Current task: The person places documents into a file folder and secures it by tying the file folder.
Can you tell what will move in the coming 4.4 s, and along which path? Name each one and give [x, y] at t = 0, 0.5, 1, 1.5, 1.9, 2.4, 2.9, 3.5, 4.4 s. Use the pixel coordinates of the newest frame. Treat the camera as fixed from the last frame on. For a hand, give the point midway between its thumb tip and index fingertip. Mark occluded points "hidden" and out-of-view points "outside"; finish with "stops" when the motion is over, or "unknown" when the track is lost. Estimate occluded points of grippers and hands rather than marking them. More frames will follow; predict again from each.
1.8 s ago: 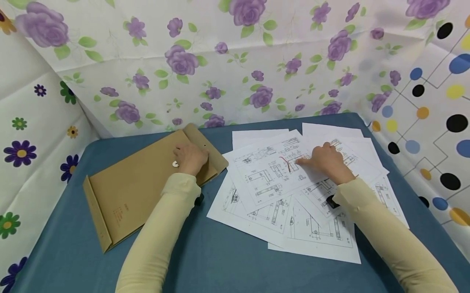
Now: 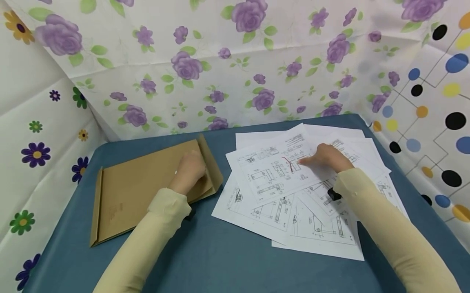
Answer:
brown kraft file folder: [151, 188] [149, 188] [137, 195] [134, 197] [135, 196] [130, 192] [126, 190] [128, 193] [130, 194]
drawing sheet with red Y-shaped mark: [276, 164] [276, 165] [277, 164] [280, 162] [291, 156] [279, 134] [265, 118] [237, 131] [232, 168]
left hand: [197, 166] [189, 172] [181, 184] [179, 188] [180, 187] [171, 182] [165, 179] [172, 181] [175, 182]
right hand: [305, 158] [305, 159] [307, 157] [316, 155] [321, 147] [317, 134] [306, 125] [275, 136] [273, 172]

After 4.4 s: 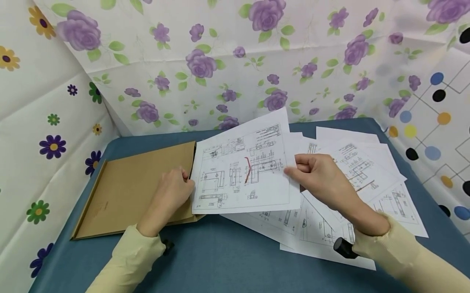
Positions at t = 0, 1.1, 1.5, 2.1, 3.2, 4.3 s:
brown kraft file folder: [141, 190] [142, 190] [144, 190] [145, 191] [145, 191] [151, 192]
drawing sheet with red Y-shaped mark: [244, 168] [230, 168] [216, 173] [201, 175] [203, 179] [207, 183]
left hand: [185, 180] [186, 183] [187, 183] [189, 182] [189, 182] [195, 184]
right hand: [286, 175] [261, 168] [244, 171] [221, 172] [210, 180] [212, 186]

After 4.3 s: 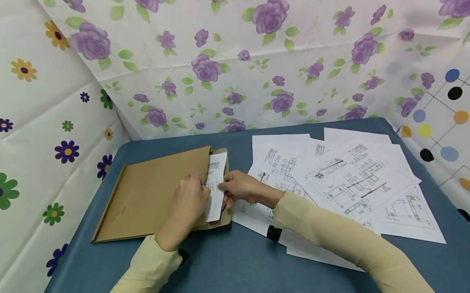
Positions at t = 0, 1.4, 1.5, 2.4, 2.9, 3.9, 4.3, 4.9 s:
right hand: [218, 189] [205, 189] [205, 188] [209, 182] [227, 178] [263, 173] [292, 170] [327, 164]

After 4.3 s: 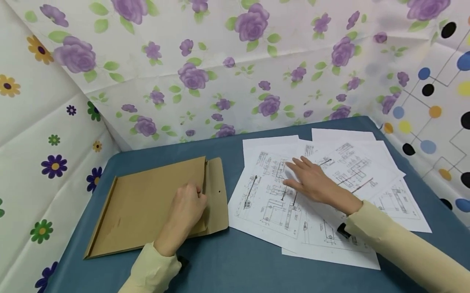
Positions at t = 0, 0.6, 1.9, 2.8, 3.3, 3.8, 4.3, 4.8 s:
drawing sheet with straight red lines: [348, 176] [348, 176] [344, 182] [340, 178] [342, 175] [352, 167] [366, 153] [355, 123]
left hand: [195, 195] [197, 195] [192, 198] [189, 197] stops
right hand: [282, 171] [316, 163] [350, 159] [353, 159] [360, 158] [376, 144] [389, 126] [397, 109]

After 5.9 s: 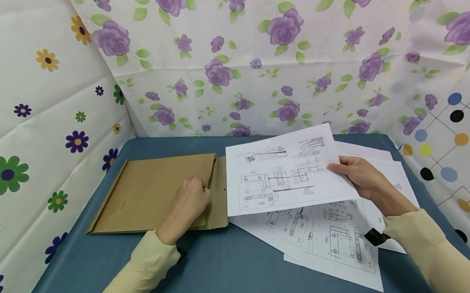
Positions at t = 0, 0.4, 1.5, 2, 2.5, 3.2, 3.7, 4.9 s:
drawing sheet with straight red lines: [286, 173] [275, 182] [262, 183] [247, 187] [232, 196] [220, 192] [219, 191] [216, 190]
right hand: [321, 161] [310, 168] [298, 170] [284, 179] [268, 189] [252, 192] [241, 190] [219, 190]

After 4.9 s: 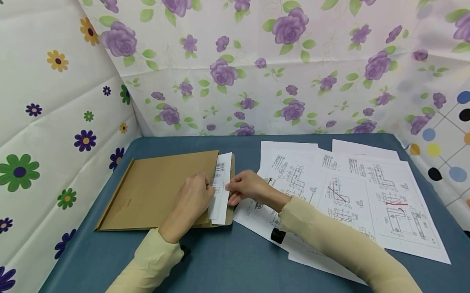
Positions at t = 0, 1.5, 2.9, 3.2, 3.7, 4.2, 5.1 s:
right hand: [223, 189] [211, 191] [226, 185] [234, 187] [251, 187] [274, 178] [295, 166]

